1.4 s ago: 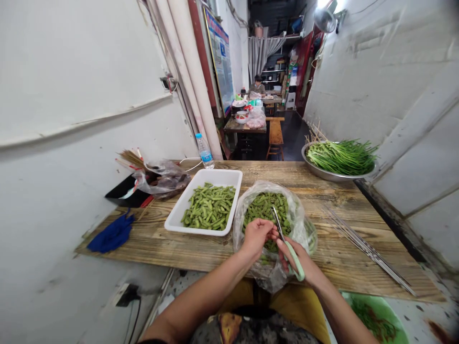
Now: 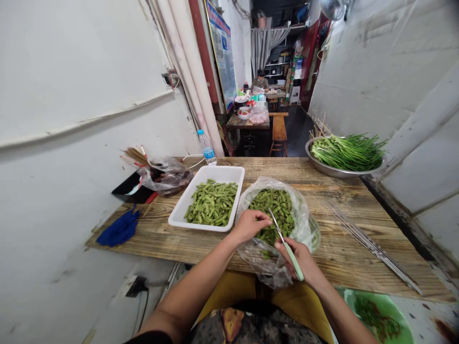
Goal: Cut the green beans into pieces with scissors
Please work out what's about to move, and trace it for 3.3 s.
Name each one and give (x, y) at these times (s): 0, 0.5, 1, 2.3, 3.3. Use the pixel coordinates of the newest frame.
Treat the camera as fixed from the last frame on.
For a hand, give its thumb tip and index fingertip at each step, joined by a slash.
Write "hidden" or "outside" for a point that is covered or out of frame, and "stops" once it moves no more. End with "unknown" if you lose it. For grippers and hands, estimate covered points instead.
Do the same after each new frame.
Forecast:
left hand: (272, 222)/(271, 221) (271, 214)/(263, 216) (275, 218)/(264, 221) (256, 229)/(255, 235) (272, 225)/(270, 224)
right hand: (275, 246)/(276, 246) (281, 238)/(278, 242) (281, 237)/(281, 248) (276, 245)/(275, 248) (273, 249)/(273, 250)

